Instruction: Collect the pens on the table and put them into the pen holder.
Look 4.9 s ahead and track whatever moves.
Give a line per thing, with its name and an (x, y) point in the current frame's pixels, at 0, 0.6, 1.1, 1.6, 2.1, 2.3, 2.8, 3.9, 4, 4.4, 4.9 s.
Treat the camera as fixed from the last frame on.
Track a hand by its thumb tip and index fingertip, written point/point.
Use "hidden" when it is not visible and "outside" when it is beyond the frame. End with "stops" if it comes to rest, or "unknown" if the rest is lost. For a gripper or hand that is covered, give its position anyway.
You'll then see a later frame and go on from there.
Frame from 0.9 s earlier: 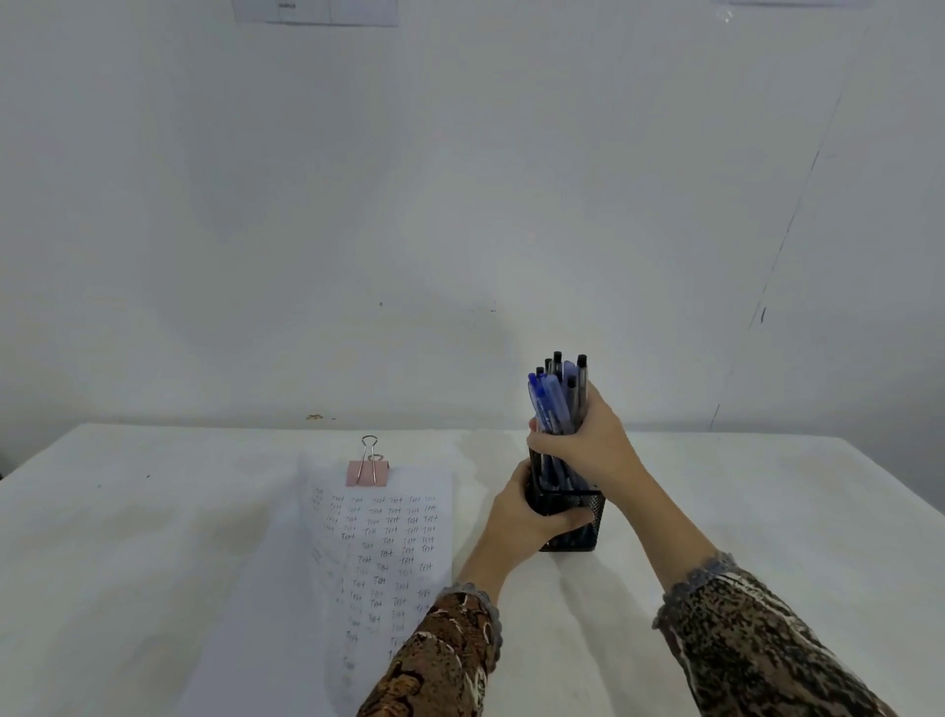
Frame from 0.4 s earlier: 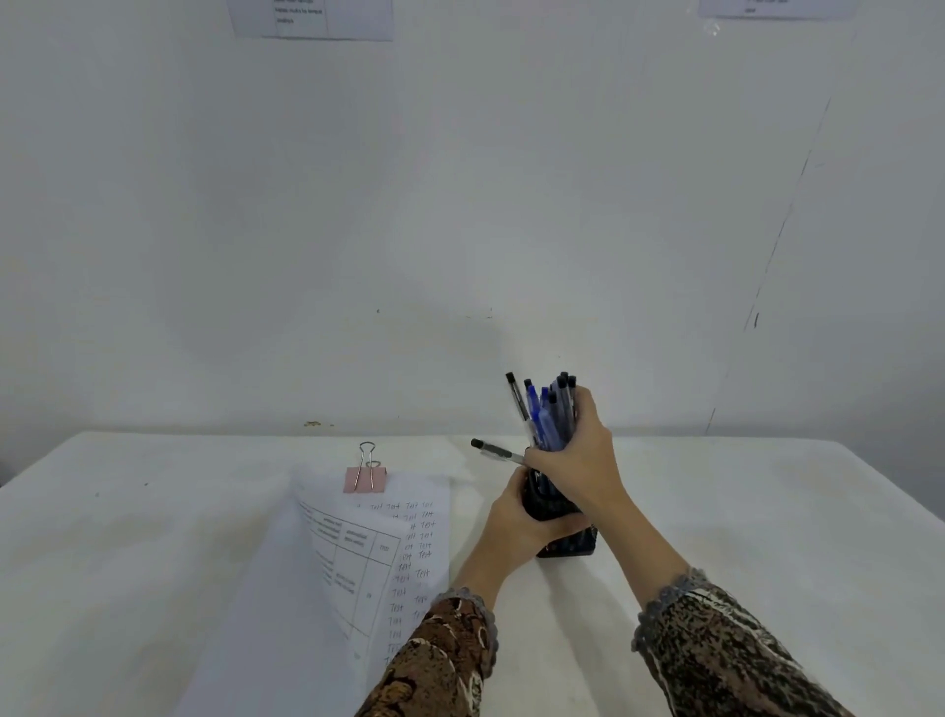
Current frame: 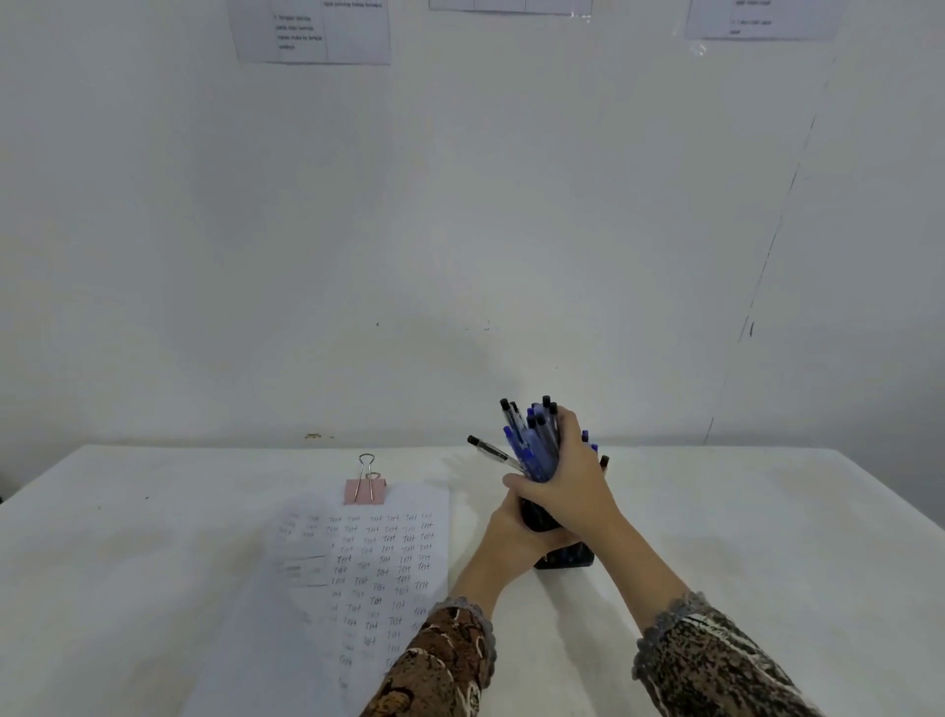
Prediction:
bunch of blue and black pens: (540, 448) (552, 448) (559, 459) (556, 470) (559, 470) (560, 472) (550, 473) (561, 473) (559, 473) (560, 471) (552, 468)
left hand: (581, 534)/(553, 480) (520, 428)/(508, 403) (543, 424)/(561, 414) (538, 437)/(548, 412) (588, 513)/(546, 462) (588, 541)/(555, 478) (587, 537)/(554, 480) (588, 538)/(555, 480) (586, 539)/(554, 480) (586, 537)/(557, 476) (565, 524)/(544, 468)
right hand: (507, 474)/(531, 411) (526, 452)/(560, 399) (527, 466)/(563, 392) (543, 439)/(544, 397) (562, 410)/(549, 388) (558, 423)/(542, 407) (531, 448)/(524, 417) (565, 432)/(542, 426) (560, 424)/(540, 418) (533, 496)/(583, 403) (552, 520)/(554, 477)

